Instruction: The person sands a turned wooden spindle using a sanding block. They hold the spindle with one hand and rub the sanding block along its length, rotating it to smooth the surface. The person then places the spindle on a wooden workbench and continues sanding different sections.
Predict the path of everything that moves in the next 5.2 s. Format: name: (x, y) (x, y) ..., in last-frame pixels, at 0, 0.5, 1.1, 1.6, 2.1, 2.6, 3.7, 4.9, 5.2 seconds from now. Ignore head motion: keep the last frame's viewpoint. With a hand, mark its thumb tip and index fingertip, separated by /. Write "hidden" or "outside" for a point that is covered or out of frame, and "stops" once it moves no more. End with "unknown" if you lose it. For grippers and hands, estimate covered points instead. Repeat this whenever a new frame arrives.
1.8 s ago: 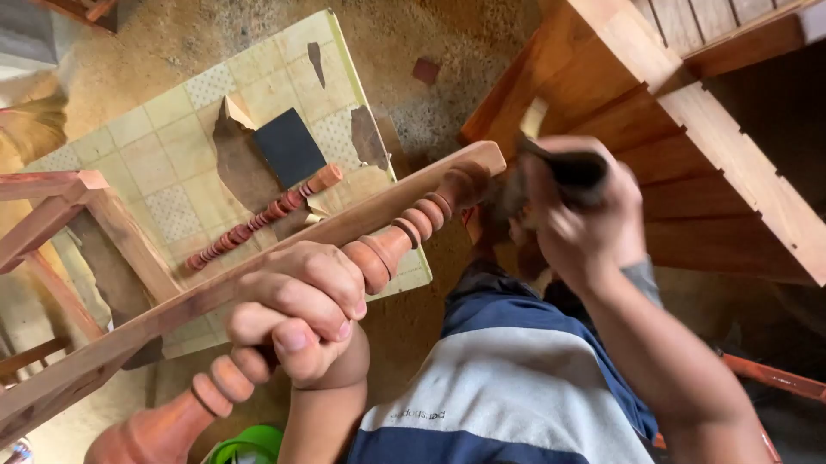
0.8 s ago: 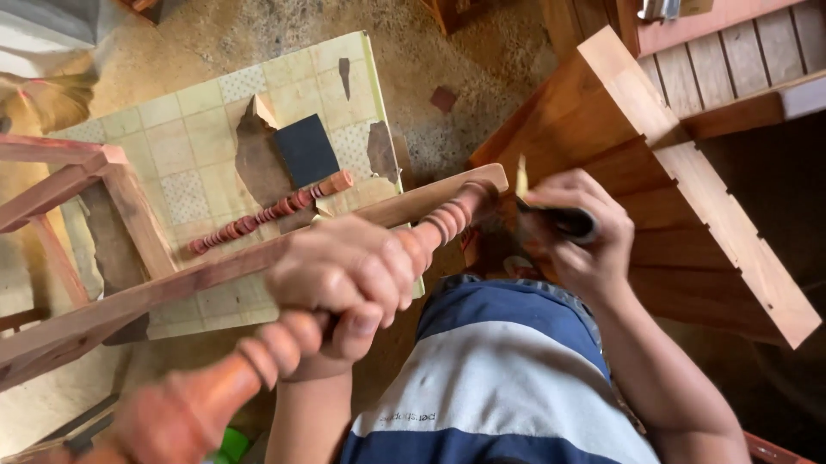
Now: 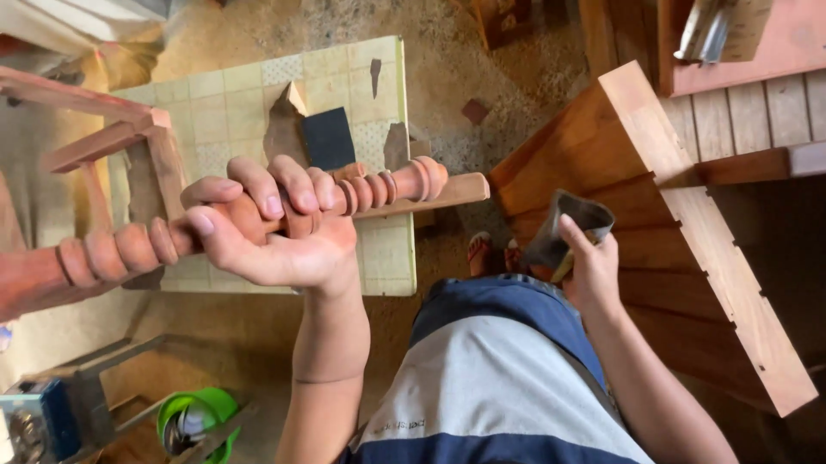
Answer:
turned reddish wooden spindle: (206, 235) (331, 249) (312, 264) (315, 270) (293, 261) (301, 277) (344, 309) (306, 296) (306, 298)
folded black and yellow sandpaper: (568, 229) (511, 169) (504, 216) (474, 178) (460, 226) (522, 243) (535, 196) (546, 213) (475, 193)
left hand: (188, 213)/(229, 197) (343, 227)/(359, 213) (332, 243)/(349, 227) (343, 244)/(348, 234) (298, 238)/(321, 233) (318, 265)/(333, 249) (382, 306)/(377, 281) (311, 304)/(349, 267) (309, 301)/(342, 279)
right hand: (559, 213)/(562, 218) (492, 162)/(500, 163) (483, 222)/(486, 214) (454, 181)/(449, 171) (449, 253)/(442, 220) (502, 229)/(496, 216) (515, 194)/(509, 179) (531, 207)/(550, 221) (463, 208)/(458, 193)

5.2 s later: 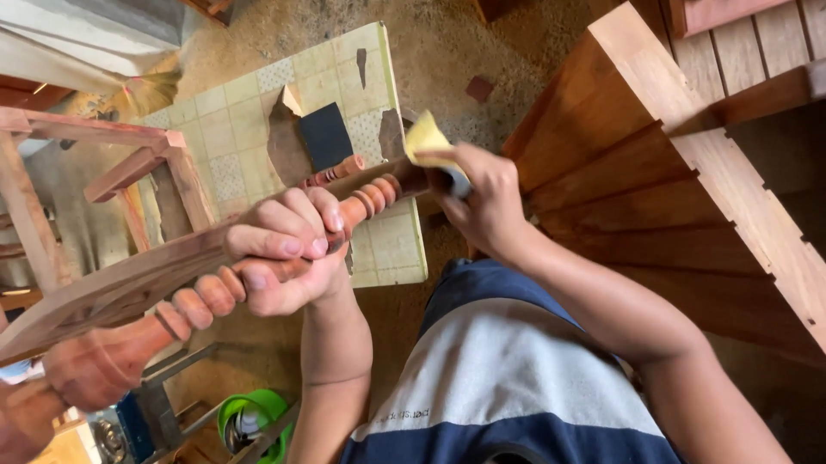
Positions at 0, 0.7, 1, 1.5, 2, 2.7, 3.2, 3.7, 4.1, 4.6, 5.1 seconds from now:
turned reddish wooden spindle: (254, 273) (251, 275) (232, 257) (171, 299) (298, 238) (427, 318) (298, 151) (294, 173) (318, 194) (504, 206) (500, 315)
folded black and yellow sandpaper: (436, 157) (425, 139) (478, 181) (505, 270) (421, 210) (507, 286) (650, 188) (543, 217) (525, 208) (602, 234) (620, 337)
left hand: (256, 275)/(293, 253) (258, 258)/(289, 250) (232, 235)/(265, 231) (158, 268)/(218, 266) (288, 200)/(320, 197) (453, 407)/(467, 378) (279, 135)/(332, 159) (281, 163)/(333, 177) (327, 176)/(357, 190) (568, 234)/(548, 221) (570, 337)/(556, 330)
right hand: (427, 174)/(417, 159) (422, 159)/(417, 130) (468, 185)/(454, 173) (503, 279)/(499, 259) (440, 197)/(443, 190) (473, 332)/(452, 293) (672, 175)/(669, 181) (530, 214)/(518, 197) (566, 193)/(563, 197) (636, 209)/(646, 193) (655, 336)/(651, 324)

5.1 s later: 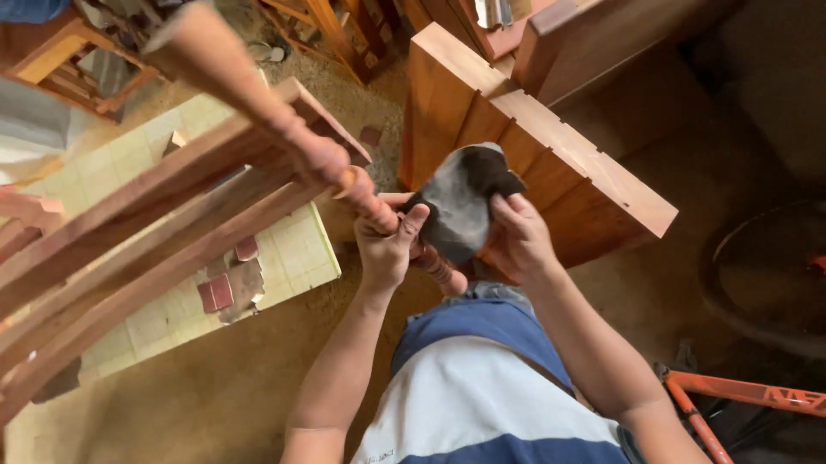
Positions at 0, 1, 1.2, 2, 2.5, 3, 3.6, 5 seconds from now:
turned reddish wooden spindle: (365, 204) (683, 246) (716, 247) (619, 194) (555, 130) (553, 124) (559, 114) (554, 113)
folded black and yellow sandpaper: (462, 200) (712, 274) (700, 300) (658, 234) (650, 125) (600, 107) (573, 109) (591, 147)
left hand: (424, 208)/(413, 206) (689, 291)/(673, 282) (721, 294)/(692, 302) (630, 226)/(620, 246) (570, 101)/(584, 116) (560, 97)/(574, 108) (568, 88)/(582, 100) (564, 89)/(577, 102)
right hand: (487, 194)/(483, 188) (711, 283)/(712, 274) (684, 325)/(672, 304) (661, 268)/(666, 253) (645, 142)/(655, 150) (593, 115)/(601, 125) (573, 121)/(589, 132) (600, 159)/(595, 154)

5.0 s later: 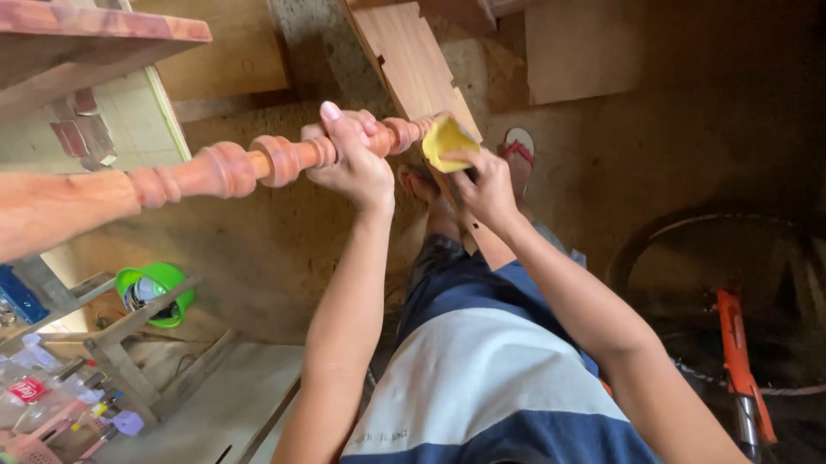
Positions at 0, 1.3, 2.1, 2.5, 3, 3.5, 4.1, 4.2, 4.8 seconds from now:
turned reddish wooden spindle: (281, 160) (296, 153) (314, 184) (306, 208) (337, 205) (308, 205) (309, 218) (313, 222) (292, 203)
folded black and yellow sandpaper: (449, 144) (430, 101) (462, 110) (474, 130) (446, 138) (492, 158) (464, 156) (448, 136) (475, 149)
left hand: (329, 111)/(349, 135) (338, 103)/(364, 129) (379, 148)/(358, 137) (323, 170)/(338, 183) (347, 155)/(363, 178) (351, 170)/(335, 179) (329, 179)/(338, 189) (337, 179)/(346, 190) (307, 163)/(317, 172)
right hand: (453, 166)/(446, 159) (435, 131)/(424, 121) (449, 140)/(495, 75) (466, 127)/(468, 122) (439, 141)/(453, 140) (492, 156)/(488, 152) (449, 147)/(462, 145) (432, 131)/(450, 130) (468, 145)/(473, 140)

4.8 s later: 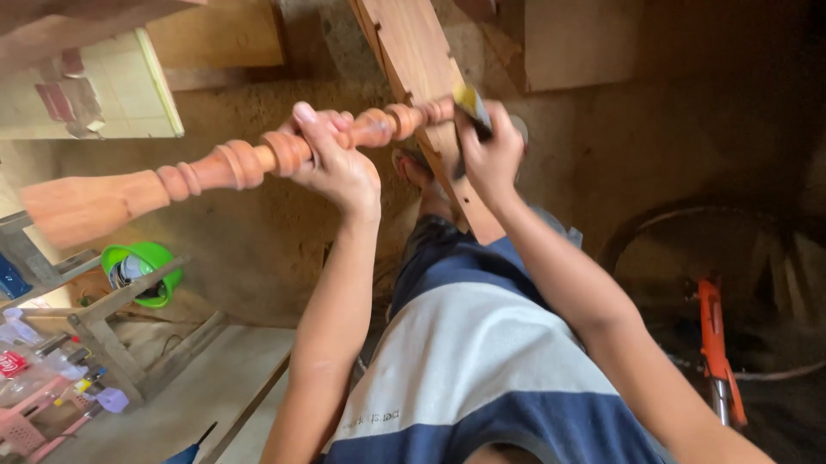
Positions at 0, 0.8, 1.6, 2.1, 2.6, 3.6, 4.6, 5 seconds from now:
turned reddish wooden spindle: (284, 152) (278, 158) (298, 163) (285, 158) (295, 172) (324, 202) (315, 208) (305, 197)
folded black and yellow sandpaper: (470, 119) (459, 133) (450, 121) (469, 157) (487, 161) (473, 153) (461, 175) (468, 177)
left hand: (301, 112)/(311, 123) (304, 119)/(300, 130) (333, 121)/(316, 133) (315, 120)/(308, 132) (318, 130)/(327, 156) (369, 190)/(369, 192) (334, 164)/(360, 184) (322, 165)/(347, 184)
right hand: (463, 115)/(468, 109) (442, 129)/(461, 135) (443, 116)/(450, 106) (461, 148)/(465, 148) (486, 145)/(492, 148) (468, 140)/(468, 132) (452, 165)/(466, 160) (447, 172)/(457, 168)

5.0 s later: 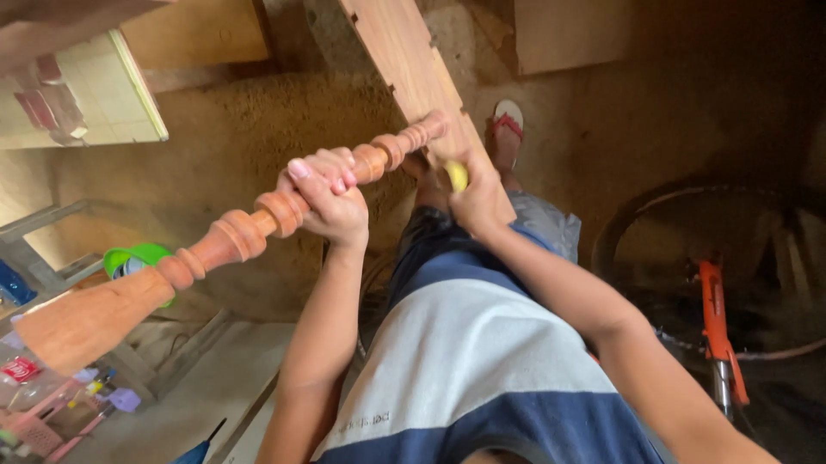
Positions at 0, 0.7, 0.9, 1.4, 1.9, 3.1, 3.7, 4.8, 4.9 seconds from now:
turned reddish wooden spindle: (281, 211) (276, 223) (288, 229) (293, 227) (309, 232) (289, 230) (302, 246) (271, 236) (274, 239)
folded black and yellow sandpaper: (453, 175) (431, 176) (432, 134) (440, 172) (443, 145) (436, 154) (421, 137) (439, 158) (430, 157)
left hand: (296, 177)/(324, 194) (290, 179)/(320, 196) (303, 183)/(331, 199) (309, 182)/(338, 197) (326, 187)/(355, 203) (315, 180)/(335, 199) (332, 192)/(347, 212) (318, 189)/(308, 202) (317, 190)/(308, 205)
right hand: (432, 172)/(441, 166) (421, 171)/(424, 175) (413, 122)/(424, 117) (418, 153)/(418, 147) (427, 134)/(429, 136) (419, 145)/(422, 146) (405, 133)/(414, 126) (428, 150)/(432, 150) (418, 150)/(423, 147)

